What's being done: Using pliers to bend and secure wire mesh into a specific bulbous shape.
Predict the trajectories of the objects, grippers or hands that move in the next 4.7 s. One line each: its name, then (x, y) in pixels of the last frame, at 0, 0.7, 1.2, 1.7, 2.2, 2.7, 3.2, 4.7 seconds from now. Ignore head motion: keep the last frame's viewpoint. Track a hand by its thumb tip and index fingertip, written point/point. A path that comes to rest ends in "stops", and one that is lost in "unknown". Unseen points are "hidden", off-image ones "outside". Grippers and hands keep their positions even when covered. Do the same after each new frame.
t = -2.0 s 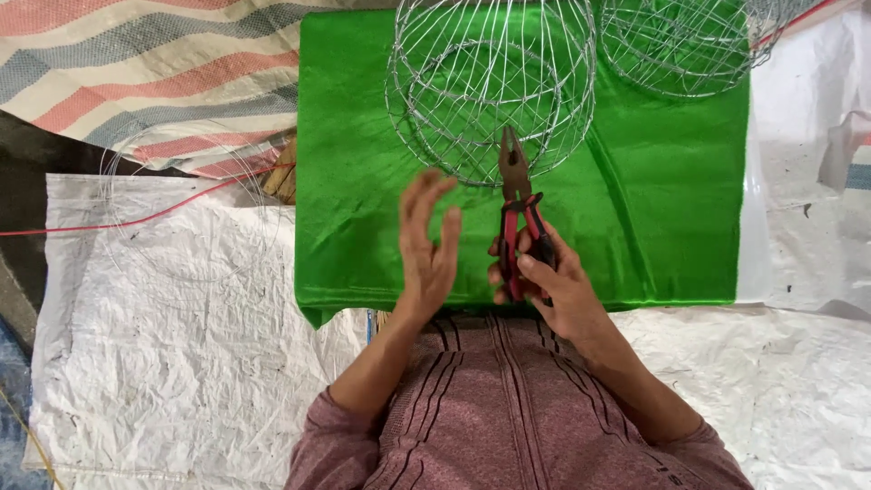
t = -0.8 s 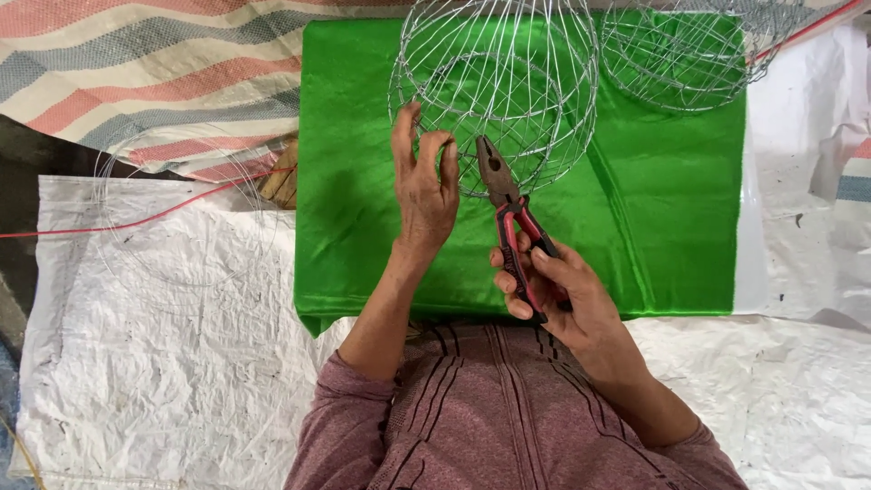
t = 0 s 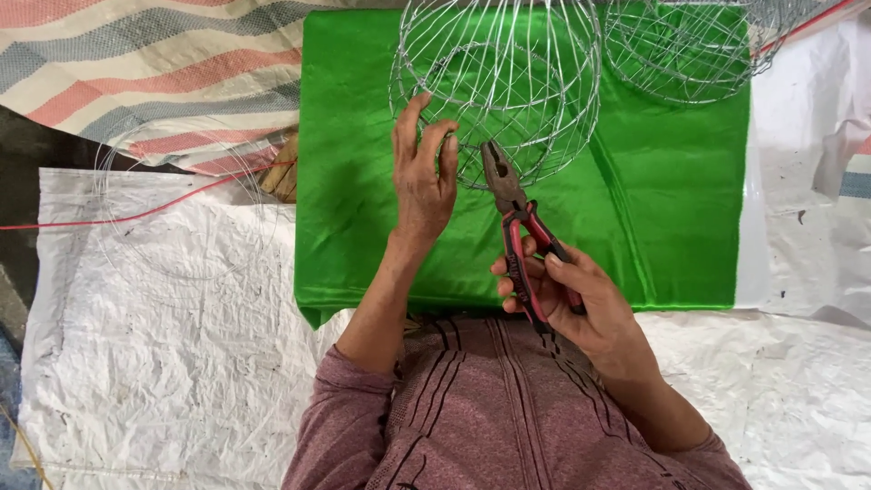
red and black pliers: (519, 215) (501, 203) (500, 206) (517, 218) (545, 216) (527, 236) (527, 235) (493, 183)
left hand: (451, 135)/(458, 127) (472, 149)/(464, 124) (474, 158)/(470, 125) (478, 150)/(464, 126) (460, 159)/(454, 126) (447, 158)/(449, 133) (423, 152)/(425, 145) (447, 129)/(431, 121)
right hand: (555, 258)/(535, 250) (537, 244)/(514, 234) (512, 248)/(499, 239) (540, 265)/(525, 253) (565, 269)/(552, 256) (552, 278)/(536, 273) (549, 278)/(531, 267) (528, 222)/(497, 205)

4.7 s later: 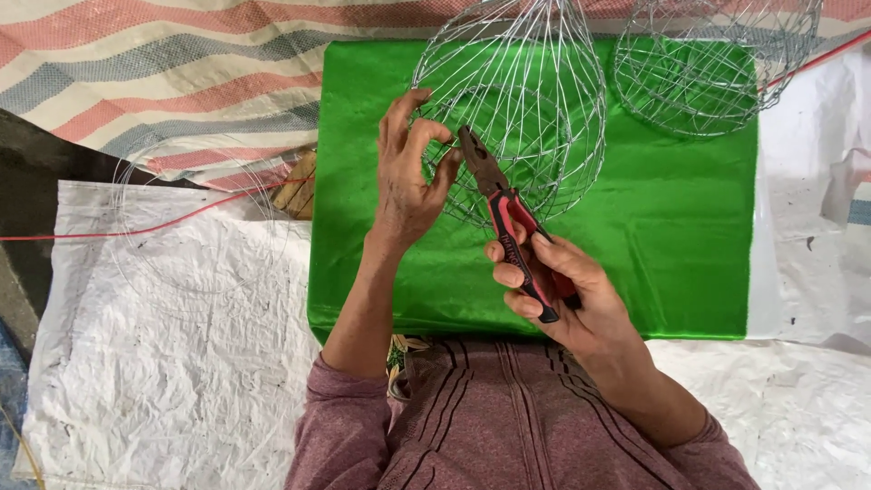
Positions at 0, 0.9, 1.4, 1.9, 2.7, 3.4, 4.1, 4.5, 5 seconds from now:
red and black pliers: (505, 204) (568, 238) (627, 231) (624, 232) (552, 229) (529, 225) (524, 215) (525, 216) (555, 218)
bulbous wire mesh cage: (506, 112) (516, 99) (503, 85) (508, 83) (517, 80) (512, 86) stops
left hand: (461, 153)/(446, 145) (507, 35)/(482, 13) (495, 14)/outside unknown
right hand: (538, 242)/(508, 226) (591, 294)/(568, 279) (640, 277)/(623, 269) (630, 280)/(621, 279) (564, 274)/(553, 267) (553, 266)/(530, 257) (553, 253)/(532, 245) (544, 253)/(529, 248) (576, 262)/(557, 252)

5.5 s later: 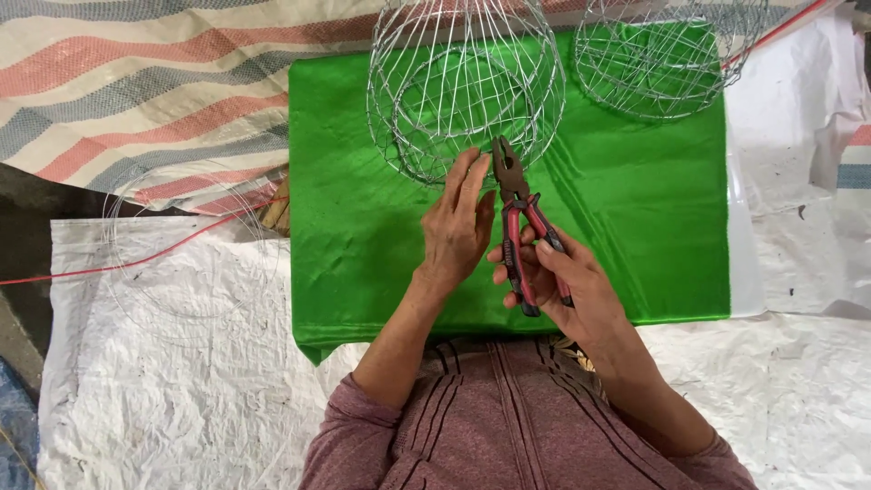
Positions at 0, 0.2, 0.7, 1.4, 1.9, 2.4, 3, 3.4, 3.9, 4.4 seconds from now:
red and black pliers: (520, 208) (521, 207) (521, 208) (523, 217) (509, 215) (531, 220) (502, 228) (500, 228) (502, 221) (515, 222)
left hand: (486, 188)/(485, 154) (488, 187)/(488, 155) (485, 186)/(487, 158) (485, 159)/(461, 153) (481, 156)/(460, 155) (479, 158)/(457, 150) (469, 169)/(452, 141) (471, 170)/(452, 143) (465, 173)/(453, 145) (475, 166)/(450, 143)
right hand: (545, 246)/(525, 238) (543, 243)/(524, 237) (539, 245)/(523, 241) (549, 257)/(530, 250) (535, 249)/(518, 243) (554, 258)/(529, 242) (529, 262)/(505, 250) (526, 261)/(503, 251) (534, 251)/(506, 236) (539, 255)/(518, 248)

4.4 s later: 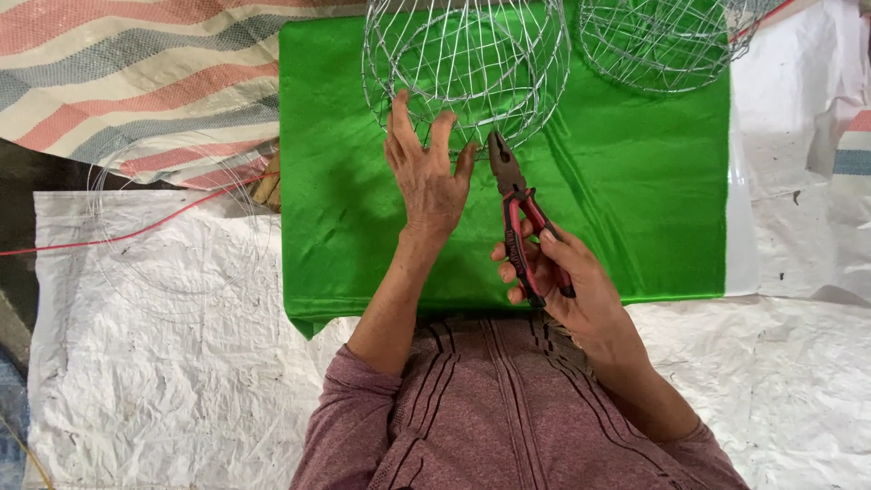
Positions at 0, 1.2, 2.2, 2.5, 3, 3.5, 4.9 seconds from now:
red and black pliers: (519, 200) (526, 206) (523, 199) (523, 197) (524, 196) (564, 203) (574, 179)
left hand: (478, 141)/(453, 117) (475, 149)/(453, 119) (489, 155)/(495, 138) (496, 146)/(506, 148) (492, 149)/(499, 158) (467, 174)/(469, 151) (457, 21)/(431, 33)
right hand: (543, 234)/(522, 227) (549, 244)/(528, 237) (552, 235)/(529, 229) (549, 229)/(529, 226) (544, 230)/(531, 229) (583, 239)/(567, 233) (578, 229)/(569, 210)

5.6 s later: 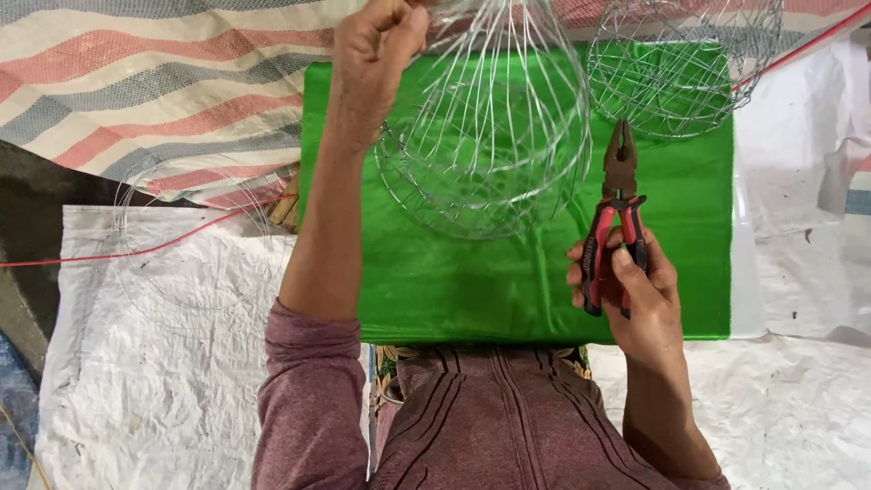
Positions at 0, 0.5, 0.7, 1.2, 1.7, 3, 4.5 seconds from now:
red and black pliers: (619, 206) (608, 205) (592, 207) (569, 188) (559, 172) (607, 181) (556, 227)
bulbous wire mesh cage: (485, 116) (495, 124) (492, 124) (494, 122) (495, 126) (488, 123) (466, 135)
left hand: (418, 21)/(416, 49) (445, 43)/(442, 38) (463, 66)/(442, 35) (539, 60)/(502, 2) (539, 65)/(499, 14) (475, 79)/(448, 94) (473, 168)/(455, 158)
right hand: (618, 255)/(611, 241) (610, 259)/(602, 243) (595, 262)/(587, 243) (579, 242)/(566, 229) (568, 225)/(554, 207) (605, 235)/(599, 222) (579, 276)/(562, 264)

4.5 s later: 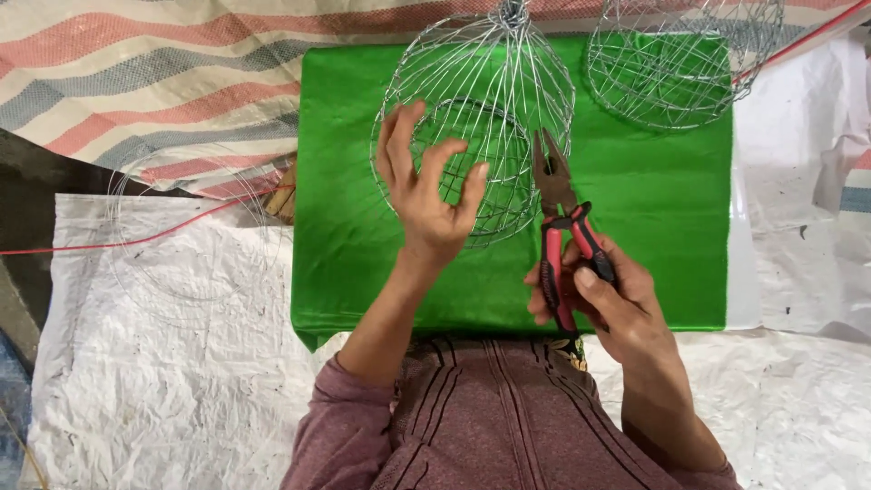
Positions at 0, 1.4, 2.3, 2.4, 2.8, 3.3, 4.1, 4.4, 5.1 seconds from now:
red and black pliers: (563, 222) (527, 201) (598, 209) (609, 212) (630, 218) (547, 235) (521, 226) (518, 218) (540, 232)
bulbous wire mesh cage: (474, 125) (481, 118) (487, 120) (496, 117) (501, 126) (498, 119) stops
left hand: (481, 159)/(463, 148) (472, 150)/(481, 168) (442, 135)/(442, 152) (439, 121)/(435, 148) (446, 98)/(436, 127) (463, 153)/(457, 156) (489, 153)/(487, 161) stops
right hand: (587, 272)/(569, 260) (561, 239)/(532, 240) (598, 269)/(584, 256) (607, 275)/(594, 256) (600, 273)/(606, 258) (566, 281)/(554, 273) (549, 271)/(527, 268) (544, 257)/(523, 256) (569, 274)/(549, 275)

